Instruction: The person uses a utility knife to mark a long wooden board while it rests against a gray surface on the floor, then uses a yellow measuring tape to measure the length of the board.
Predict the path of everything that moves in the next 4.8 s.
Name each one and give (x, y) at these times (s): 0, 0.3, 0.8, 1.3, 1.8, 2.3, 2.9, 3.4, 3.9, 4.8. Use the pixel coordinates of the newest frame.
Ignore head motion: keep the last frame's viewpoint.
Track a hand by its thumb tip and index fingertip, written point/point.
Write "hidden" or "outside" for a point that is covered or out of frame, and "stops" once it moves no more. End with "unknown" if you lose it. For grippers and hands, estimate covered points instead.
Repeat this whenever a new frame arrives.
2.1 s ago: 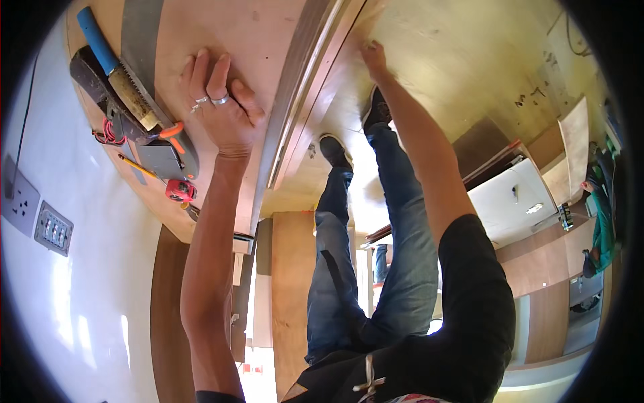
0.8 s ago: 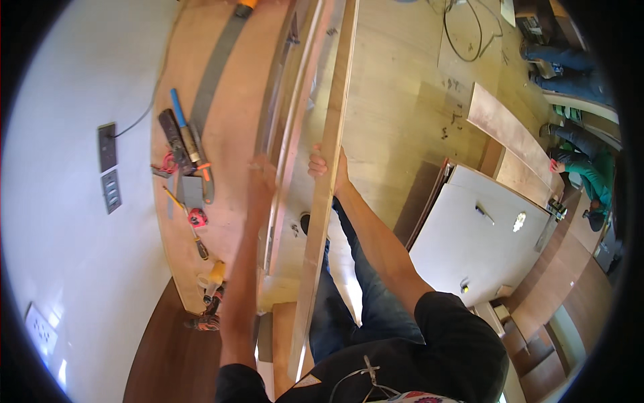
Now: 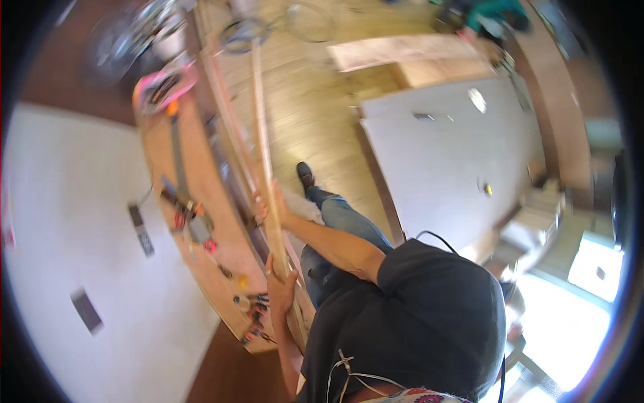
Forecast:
long narrow wooden board: (270, 207) (291, 183) (354, 157) (398, 167) (442, 184) (476, 186) (509, 184) (523, 156) (533, 140) (529, 129)
left hand: (296, 273)/(272, 257) (302, 283)/(282, 261) (332, 260)/(317, 230) (354, 252)/(348, 218) (396, 239)/(399, 207) (443, 228)/(449, 200) (476, 219)/(480, 191) (509, 171)/(507, 153) (531, 144)/(528, 133) (529, 139)/(529, 128)
right hand: (278, 178)/(255, 195) (303, 175)/(275, 189) (364, 151)/(328, 152) (409, 161)/(378, 149) (443, 177)/(427, 157) (469, 179)/(459, 161) (497, 174)/(491, 157) (512, 155)/(509, 142) (532, 148)/(526, 135) (531, 128)/(529, 128)

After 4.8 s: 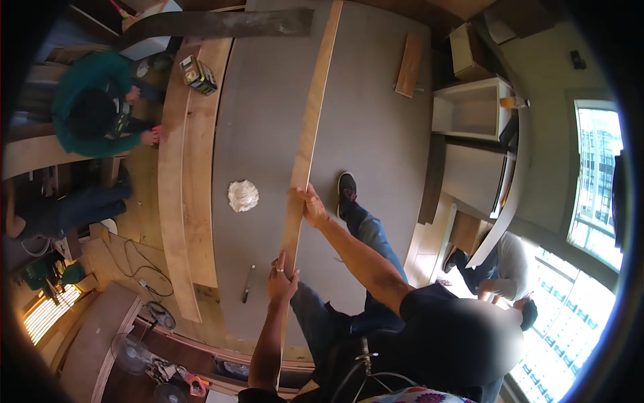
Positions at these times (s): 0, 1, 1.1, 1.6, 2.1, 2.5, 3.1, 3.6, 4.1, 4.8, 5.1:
long narrow wooden board: (299, 186) (312, 139) (316, 138) (311, 153) (312, 170) (310, 170) (309, 208) (311, 196) (321, 129) (319, 91) (319, 84)
left hand: (298, 272)/(281, 252) (305, 224)/(295, 214) (307, 225)/(297, 214) (303, 224)/(294, 214) (312, 251)/(303, 243) (308, 251)/(299, 244) (306, 260)/(297, 255) (290, 256)/(281, 253) (266, 202)/(263, 198) (321, 81)/(322, 68) (322, 82)/(323, 70)
right hand: (298, 188)/(297, 184) (318, 143)/(325, 137) (319, 139)/(325, 132) (327, 87)/(328, 79) (327, 137)/(331, 127) (323, 137)/(328, 125) (326, 127)/(327, 121) (332, 121)/(336, 114) (358, 107)/(363, 98) (349, 111)/(353, 103) (348, 112)/(352, 103)

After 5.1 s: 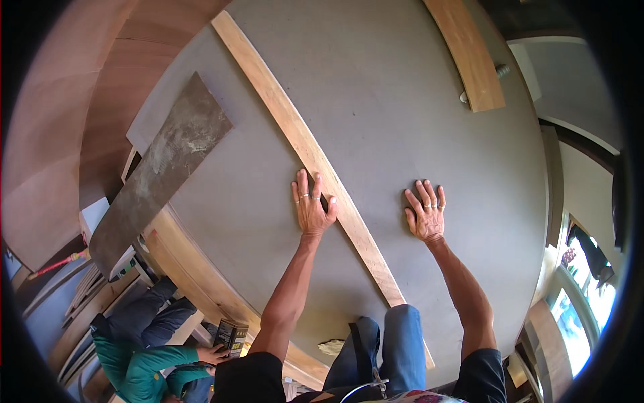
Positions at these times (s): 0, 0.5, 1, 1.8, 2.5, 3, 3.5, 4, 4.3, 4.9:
long narrow wooden board: (330, 186) (370, 264) (392, 298) (392, 300) (400, 305) (401, 308) (402, 305) (371, 254) (375, 256) (376, 258)
left hand: (332, 195)/(316, 173) (321, 187)/(309, 172) (307, 158)/(288, 139) (355, 213)/(334, 197) (359, 210)/(333, 192) (364, 220)/(339, 201) (358, 210)/(333, 194) (365, 232)/(345, 215) stops
right hand: (409, 209)/(408, 190) (404, 206)/(404, 189) (426, 348)/(424, 348) (429, 349)/(418, 357) (434, 348)/(422, 356) (434, 351)/(422, 357) (436, 349)/(424, 355) stops

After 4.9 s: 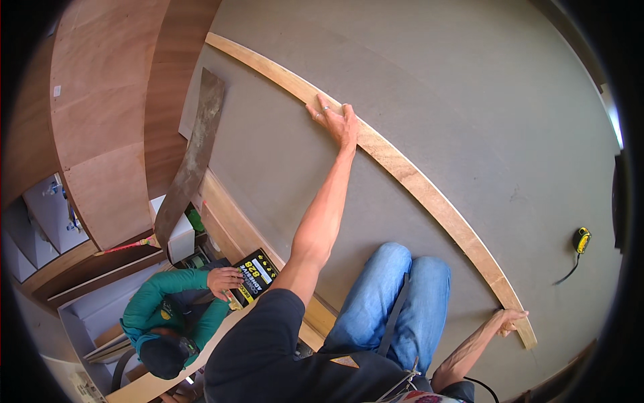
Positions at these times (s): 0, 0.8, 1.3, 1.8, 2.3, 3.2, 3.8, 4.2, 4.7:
long narrow wooden board: (402, 169) (455, 226) (455, 227) (455, 229) (458, 232) (423, 192) (417, 186) (408, 170) (461, 229)
left hand: (344, 106)/(316, 96) (330, 96)/(300, 90) (335, 98)/(306, 91) (334, 98)/(305, 91) (334, 98)/(304, 91) (340, 101)/(312, 92) (335, 104)/(307, 94) (345, 99)/(316, 87) (336, 95)/(307, 88)
right hand: (527, 310)/(512, 326) (527, 310)/(514, 326) (525, 311)/(510, 330) (525, 313)/(511, 329) (525, 312)/(511, 329) (527, 309)/(513, 328) (537, 314)/(527, 327) (530, 328)/(529, 324) (534, 321)/(530, 342)

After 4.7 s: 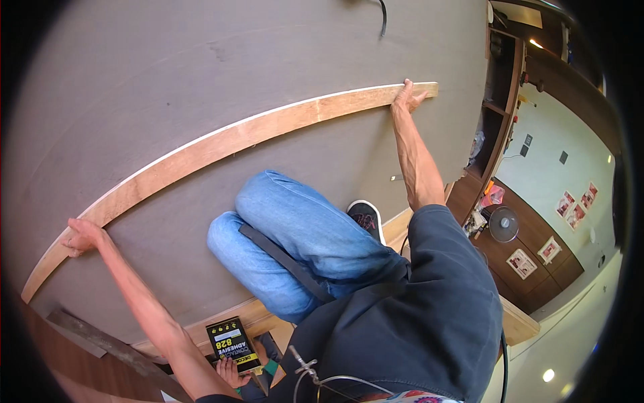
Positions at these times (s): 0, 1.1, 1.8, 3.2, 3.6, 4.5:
long narrow wooden board: (229, 139) (223, 135) (105, 211) (81, 226) (73, 238) (48, 268)
left hand: (71, 219)/(64, 243) (75, 209)/(67, 228) (81, 217)/(69, 242) (89, 208)/(76, 232) (81, 222)/(70, 242) (31, 284)/(32, 289)
right hand: (406, 78)/(427, 91) (424, 76)/(426, 71) (105, 94)/(86, 77) (46, 172)/(35, 167) (46, 175)/(35, 170) (47, 167)/(37, 163)

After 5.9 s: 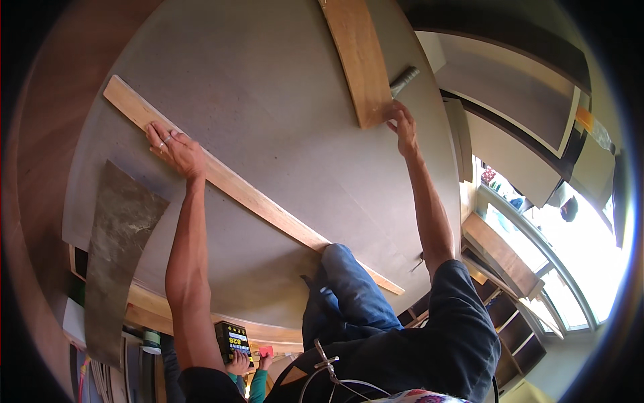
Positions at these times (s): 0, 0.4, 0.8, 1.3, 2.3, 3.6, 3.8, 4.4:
utility knife with gray handle: (401, 83) (386, 85) (415, 114) (151, 102) (130, 97) (131, 99) (149, 90) (273, 202)
short wide wooden plank: (359, 55) (320, 46) stops
right hand: (395, 112)/(394, 103) (406, 86)/(394, 72) (415, 127)/(424, 120) (153, 105)/(156, 90) (143, 98)/(143, 86) (143, 100)/(144, 88) (153, 89)/(153, 77) (287, 207)/(280, 192)

